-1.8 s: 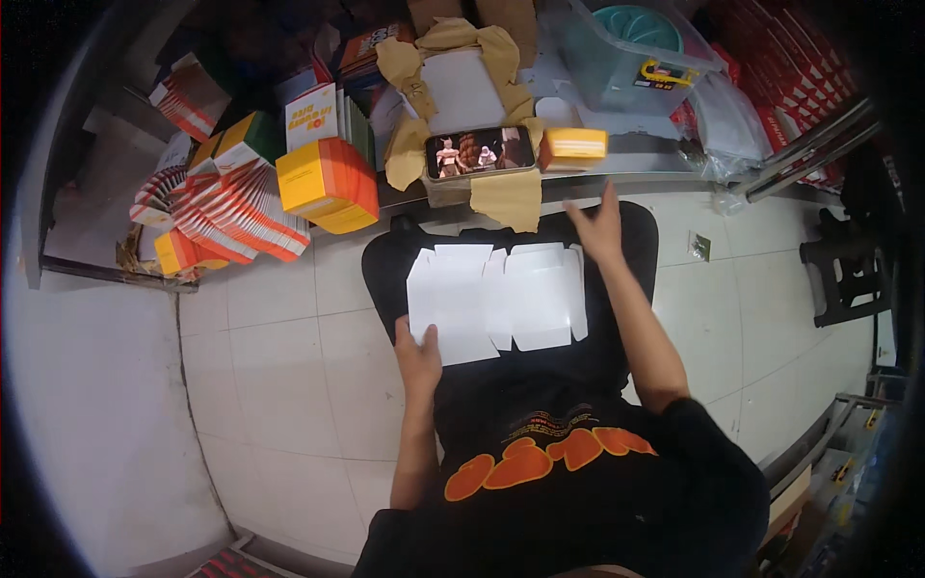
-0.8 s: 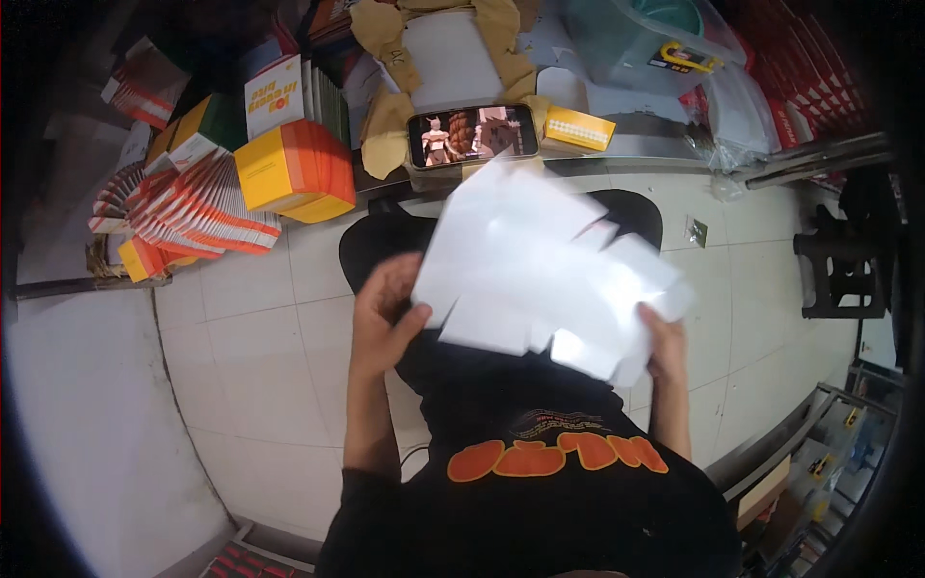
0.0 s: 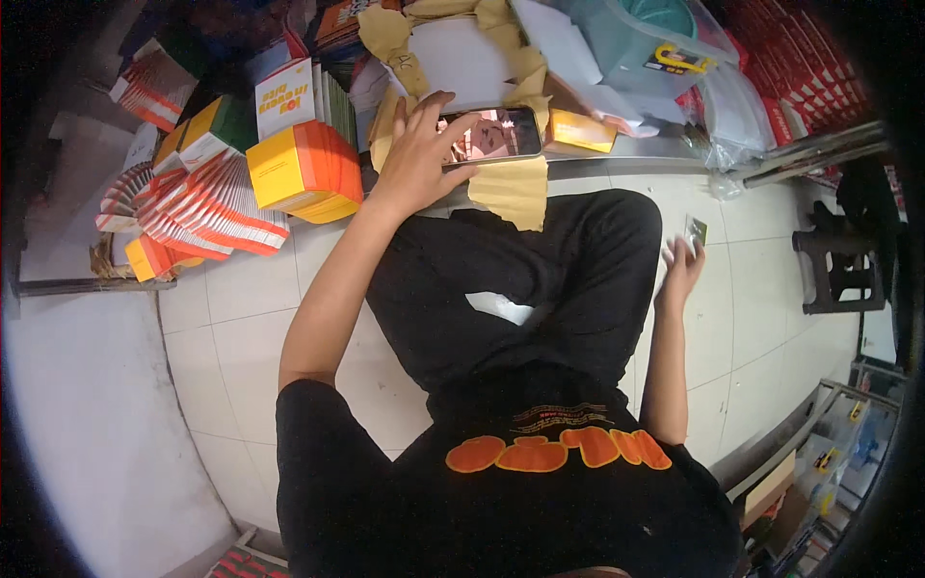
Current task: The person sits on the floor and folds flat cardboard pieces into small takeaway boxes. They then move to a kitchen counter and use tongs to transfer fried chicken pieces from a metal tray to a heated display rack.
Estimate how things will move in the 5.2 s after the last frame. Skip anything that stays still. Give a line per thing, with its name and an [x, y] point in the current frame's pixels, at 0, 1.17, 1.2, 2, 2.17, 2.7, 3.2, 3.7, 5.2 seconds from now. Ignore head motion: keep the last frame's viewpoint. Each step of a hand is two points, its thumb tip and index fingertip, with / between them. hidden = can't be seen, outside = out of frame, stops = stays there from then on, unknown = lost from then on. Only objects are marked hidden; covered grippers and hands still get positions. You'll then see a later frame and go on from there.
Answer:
black smartphone: [484, 136] [483, 123] [487, 127] [490, 111] [479, 113] [750, 233] [763, 248] hidden hidden
left hand: [475, 167]/[478, 116] [458, 149]/[469, 102] [461, 148]/[471, 101] [457, 138]/[467, 74] [458, 133]/[475, 67] [727, 212]/[756, 212] [747, 267]/[747, 243] unknown
right hand: [678, 243]/[691, 239] [624, 406]/[641, 408] [624, 406]/[642, 408] [623, 408]/[641, 406] [618, 410]/[638, 411] [599, 422]/[623, 423] [645, 358]/[629, 359] unknown

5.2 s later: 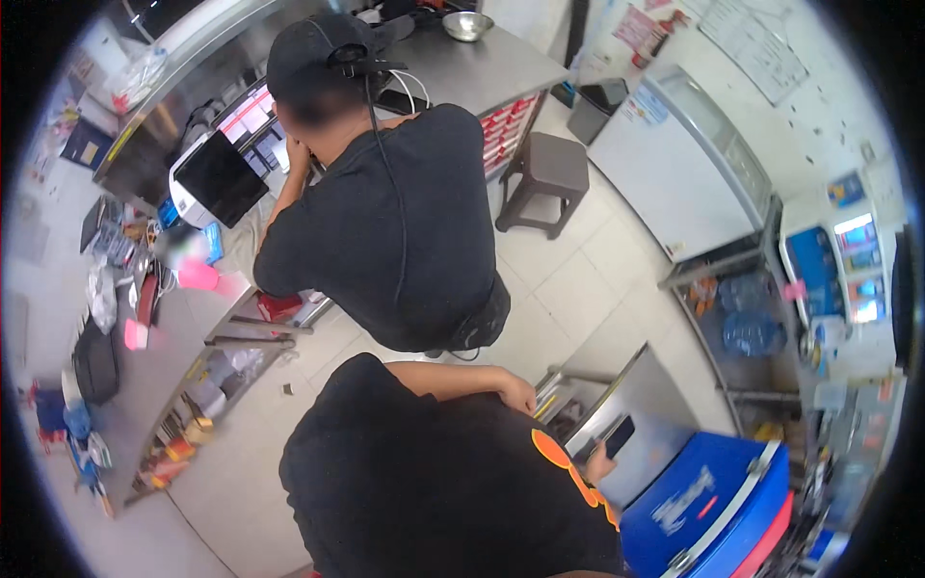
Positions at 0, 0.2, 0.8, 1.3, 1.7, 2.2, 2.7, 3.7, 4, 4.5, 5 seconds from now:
left hand: [522, 421]/[517, 421] [570, 398]/[556, 398] [626, 266]/[622, 270] [646, 245]/[637, 251] [700, 258]/[696, 264] [751, 326]/[745, 327] [790, 419]/[785, 421] [758, 471]/[755, 465] [765, 536]/[763, 533] [757, 522]/[756, 519] [750, 560]/[749, 555]
right hand: [596, 439]/[607, 454] [609, 432]/[621, 447] [670, 360]/[681, 373] [690, 323]/[695, 329] [708, 325]/[707, 334] [699, 388]/[688, 398] [697, 417]/[688, 418] [732, 524]/[727, 525] [722, 544]/[720, 543] [715, 575]/[711, 574] outside

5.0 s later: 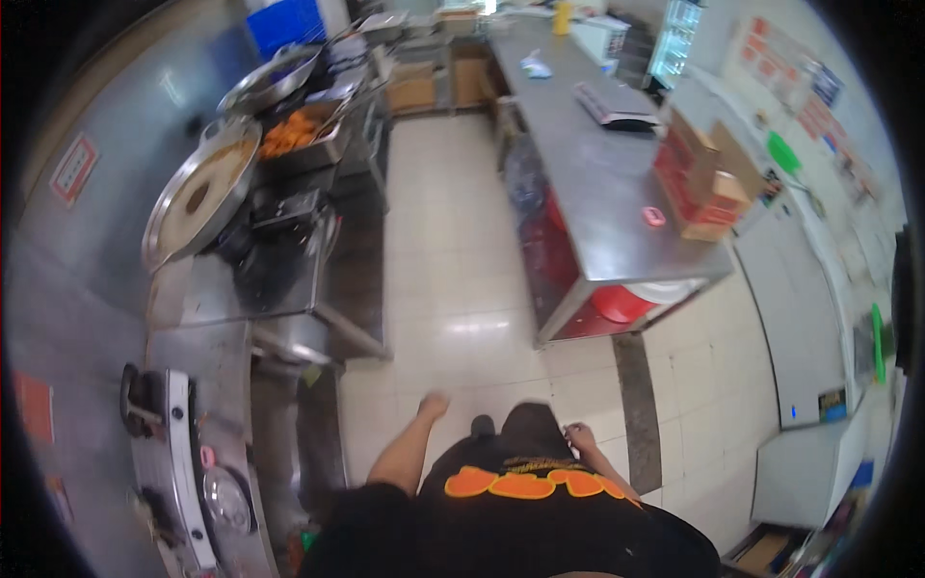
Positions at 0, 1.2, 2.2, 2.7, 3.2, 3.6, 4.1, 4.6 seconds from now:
metal tray with strainer of fried chicken: [303, 140] [303, 140] [308, 119] [310, 125] [312, 151] [309, 153] [317, 152] [352, 155]
grey cloth: hidden hidden [364, 84] [316, 115] [294, 128] [294, 131] [300, 124] hidden
left hand: [455, 397]/[445, 398] [318, 166]/[314, 181] [336, 151]/[337, 154] [332, 154]/[328, 163] [335, 158]/[330, 166] [331, 151]/[327, 163] [343, 155]/[342, 165] [393, 160]/[392, 171]
right hand: [567, 427]/[570, 429] [378, 100]/[382, 105] [366, 84]/[368, 85] [319, 110]/[318, 114] [291, 121]/[288, 130] [286, 135]/[287, 143] [298, 130]/[302, 133] [330, 118]/[334, 119]

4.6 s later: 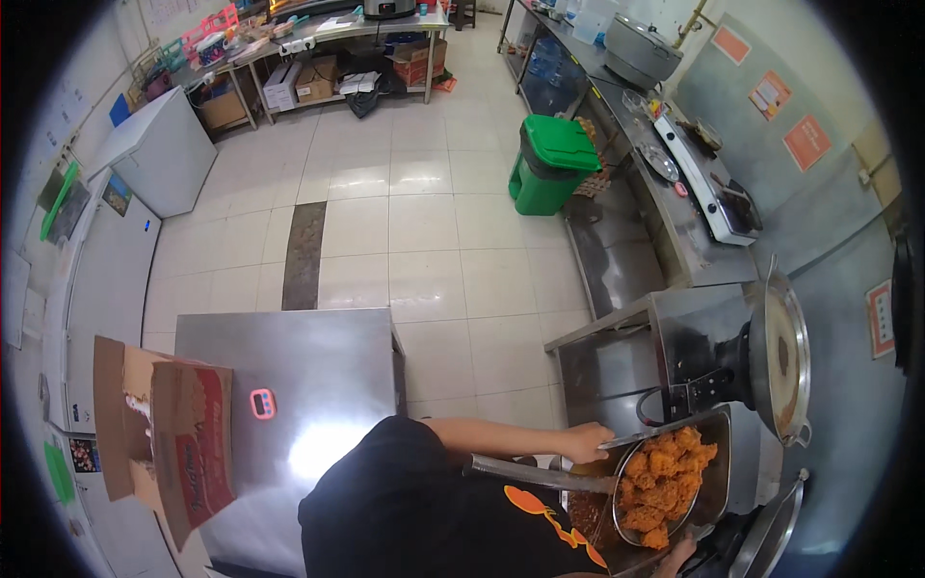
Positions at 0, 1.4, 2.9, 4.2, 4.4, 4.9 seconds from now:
metal tray with strainer of fried chicken: [647, 491] [431, 92] [311, 26] stops
left hand: [606, 457]/[601, 445] [379, 104]/[374, 109] [281, 42]/[280, 44] [243, 78]/[245, 80] [248, 78]/[250, 81] [256, 85]/[259, 88]
right hand: [688, 531]/[683, 534] [491, 80]/[491, 82] [340, 16]/[342, 20] outside outside outside

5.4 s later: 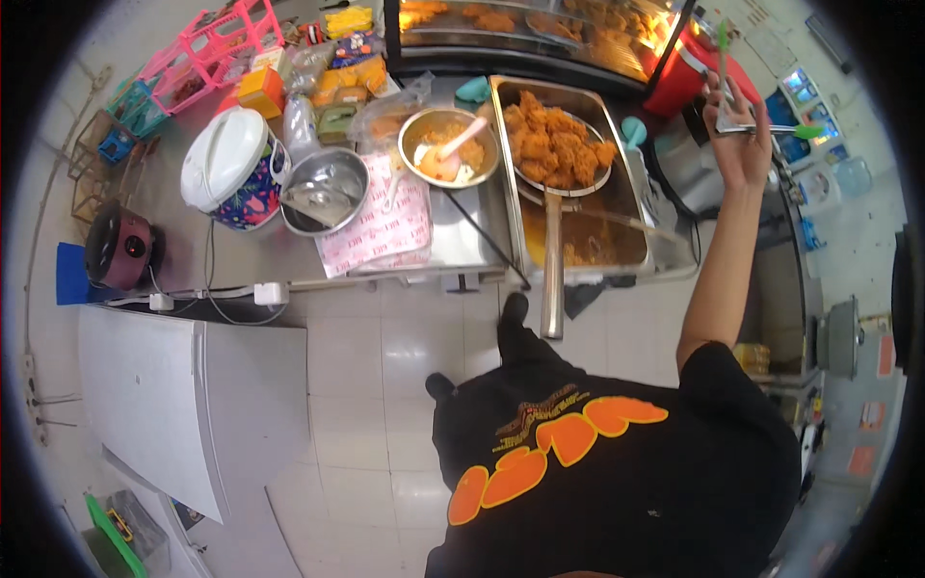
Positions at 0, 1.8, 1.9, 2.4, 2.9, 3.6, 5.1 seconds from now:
green-tipped tongs: [752, 116] [589, 196] [575, 190] [552, 165] [573, 152] outside [550, 175]
sliding glass display door: [470, 22] outside [456, 3] hidden hidden outside outside
fried chicken piece: hidden hidden hidden [532, 154] [542, 132] outside hidden
left hand: [418, 444]/[423, 446] outside outside [501, 55]/[486, 23] [403, 198]/[390, 172] [386, 200]/[369, 183] [406, 208]/[405, 190]
right hand: [747, 96]/[723, 74] [595, 199]/[605, 220] [579, 192]/[594, 209] [549, 172]/[571, 192] [584, 157]/[587, 184] outside [555, 173]/[577, 206]

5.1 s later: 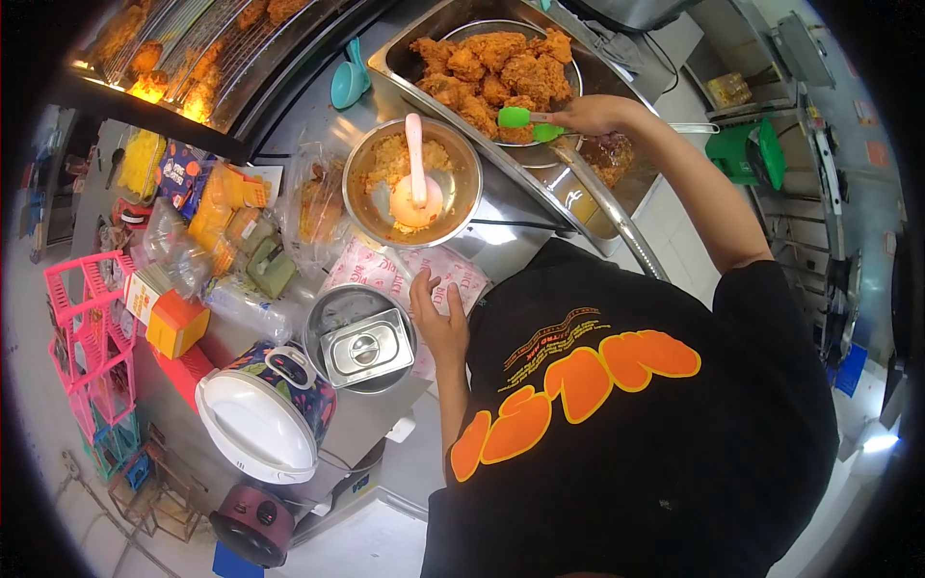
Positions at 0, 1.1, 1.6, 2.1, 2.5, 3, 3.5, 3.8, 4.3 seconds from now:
green-tipped tongs: [538, 123] [205, 14] outside [529, 131] [508, 129] [542, 117] [515, 130] [533, 125] [305, 4]
fried chicken piece: [516, 131] [197, 27] hidden hidden hidden hidden hidden hidden hidden
fried chicken piece: [478, 116] [478, 116] [478, 116] [478, 116] [478, 116] [478, 116] [489, 117] [490, 106] [272, 4]
left hand: [452, 286]/[428, 270] [433, 287]/[411, 277] [429, 279]/[409, 271] [453, 275]/[436, 257] [453, 284]/[434, 267] [455, 276]/[437, 260] [455, 277]/[437, 261] [455, 277]/[436, 262] [447, 272]/[428, 260]
right hand: [546, 121]/[588, 138] [214, 14]/[250, 10] [267, 1]/outside [544, 144]/[574, 152] [513, 151]/[539, 148] [557, 130]/[576, 138] [536, 154]/[549, 132] [555, 144]/[559, 130] [335, 9]/[348, 13]

